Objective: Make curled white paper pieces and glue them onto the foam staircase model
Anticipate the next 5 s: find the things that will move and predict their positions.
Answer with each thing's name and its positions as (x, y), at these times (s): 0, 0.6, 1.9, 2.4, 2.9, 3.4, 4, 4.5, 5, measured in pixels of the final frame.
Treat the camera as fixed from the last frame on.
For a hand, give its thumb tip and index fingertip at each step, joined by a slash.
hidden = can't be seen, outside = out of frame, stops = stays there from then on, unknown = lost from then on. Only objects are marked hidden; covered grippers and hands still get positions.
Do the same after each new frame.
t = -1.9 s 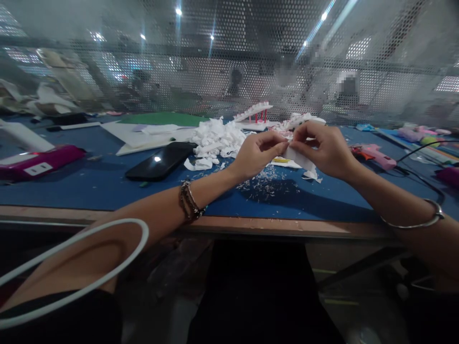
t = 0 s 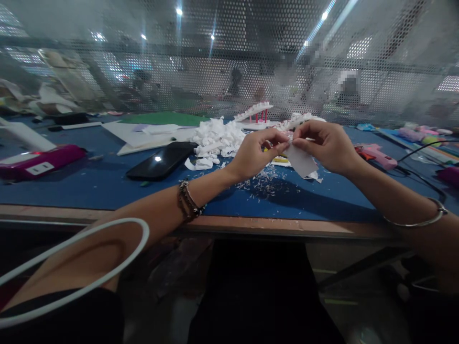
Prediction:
small white paper piece: (301, 158) (301, 155) (297, 155) (294, 150) (300, 153) (303, 157) (299, 153) (297, 155) (299, 158)
left hand: (290, 146)/(288, 146) (294, 138)/(285, 134) (294, 137)/(289, 140) (295, 141)/(289, 147) (293, 140)/(292, 144) (298, 143)/(290, 146) (294, 141)/(293, 140) (293, 140)/(289, 136) (295, 144)/(291, 147)
right hand: (289, 143)/(295, 144) (291, 135)/(294, 139) (290, 146)/(293, 129) (295, 143)/(290, 146) (295, 141)/(293, 143) (294, 139)/(295, 141) (291, 138)/(297, 139) (289, 139)/(292, 144) (289, 141)/(297, 143)

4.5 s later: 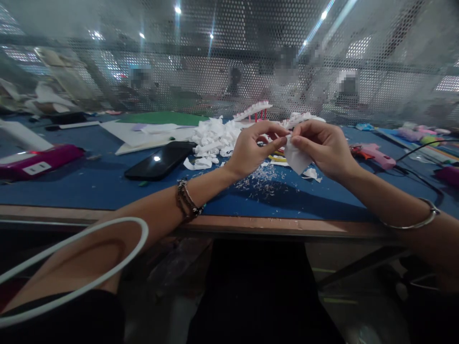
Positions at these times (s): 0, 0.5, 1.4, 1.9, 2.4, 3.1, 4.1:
left hand: (292, 140)/(288, 136) (294, 144)/(290, 147) (295, 144)/(286, 150) (294, 142)/(285, 150) (294, 146)/(284, 152) (294, 147)/(288, 146) (291, 144)/(290, 142)
right hand: (288, 139)/(291, 144) (288, 141)/(295, 143) (294, 145)/(290, 148) (292, 148)/(286, 145) (292, 145)/(290, 147) (291, 140)/(296, 142) (289, 140)/(295, 143)

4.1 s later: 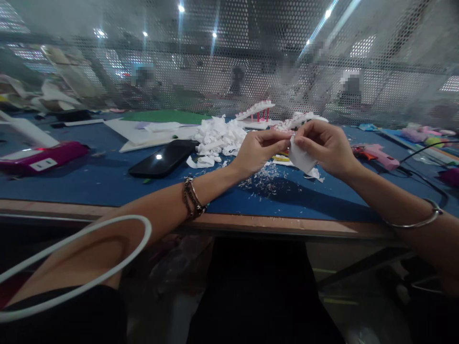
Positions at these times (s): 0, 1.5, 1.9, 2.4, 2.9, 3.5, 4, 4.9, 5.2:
small white paper piece: (301, 155) (297, 150) (299, 149) (299, 149) (298, 149) (293, 150) (294, 152) (298, 145) (296, 146)
left hand: (295, 143)/(293, 141) (297, 146)/(293, 148) (298, 150)/(292, 144) (293, 146)/(294, 142) (297, 144)/(295, 142) (297, 145)/(295, 149) (299, 150)/(297, 150) (293, 144)/(300, 130) (295, 142)/(292, 129)
right hand: (293, 139)/(298, 143) (297, 145)/(297, 147) (293, 143)/(299, 143) (292, 143)/(297, 143) (294, 141)/(296, 136) (299, 149)/(288, 150) (295, 149)/(297, 150) (293, 141)/(300, 141) (292, 143)/(298, 143)

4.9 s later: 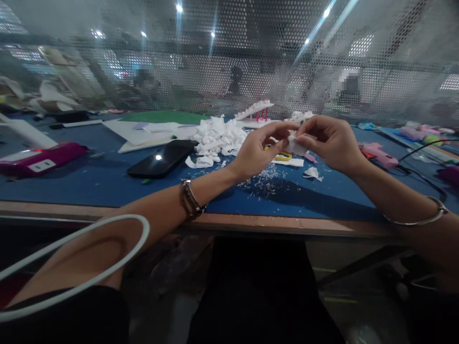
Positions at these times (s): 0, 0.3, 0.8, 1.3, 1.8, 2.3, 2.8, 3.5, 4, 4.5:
small white paper piece: (296, 144) (294, 145) (294, 145) (289, 139) (288, 139) (292, 142) (294, 147) (291, 142) (290, 139) (290, 143)
left hand: (291, 143)/(298, 129) (293, 142)/(291, 129) (295, 146)/(295, 139) (294, 141)/(290, 142) (295, 141)/(290, 144) (294, 144)/(291, 144) (292, 149)/(297, 146) (289, 146)/(297, 142) (287, 144)/(295, 138) (292, 142)/(292, 142)
right hand: (292, 140)/(298, 140) (290, 142)/(296, 142) (292, 142)/(303, 142) (292, 148)/(289, 143) (293, 145)/(286, 144) (294, 144)/(295, 145) (292, 145)/(299, 145) (293, 143)/(297, 144) (295, 139)/(297, 143) (294, 147)/(292, 138)

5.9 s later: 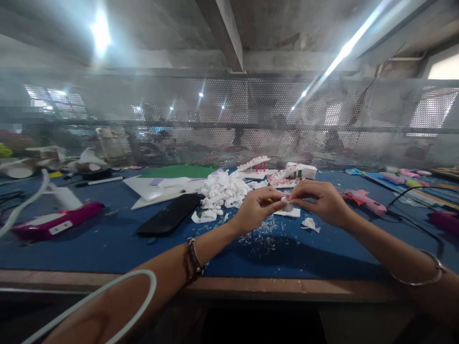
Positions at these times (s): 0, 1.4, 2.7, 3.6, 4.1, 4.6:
small white paper piece: (287, 203) (288, 203) (281, 191) (276, 191) stops
pink hot glue gun: (364, 202) (364, 202) (347, 163) (311, 164) stops
left hand: (288, 204)/(288, 202) (288, 205)/(288, 200) (276, 196)/(277, 194) (274, 192)/(274, 192) stops
right hand: (290, 201)/(290, 203) (289, 200)/(293, 202) (343, 173)/(354, 175) (314, 180)/(320, 160) stops

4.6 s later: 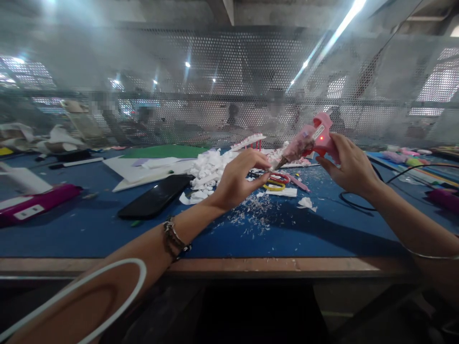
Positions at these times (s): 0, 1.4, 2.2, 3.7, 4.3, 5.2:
small white paper piece: (270, 169) (284, 173) (291, 183) (289, 189) (290, 184) (291, 190)
pink hot glue gun: (311, 140) hidden hidden hidden hidden (353, 183)
left hand: (268, 172)/(269, 171) (279, 183)/(277, 184) (285, 190)/(286, 189) (285, 195)/(290, 188) (282, 191)/(286, 182) (290, 201)/(288, 181)

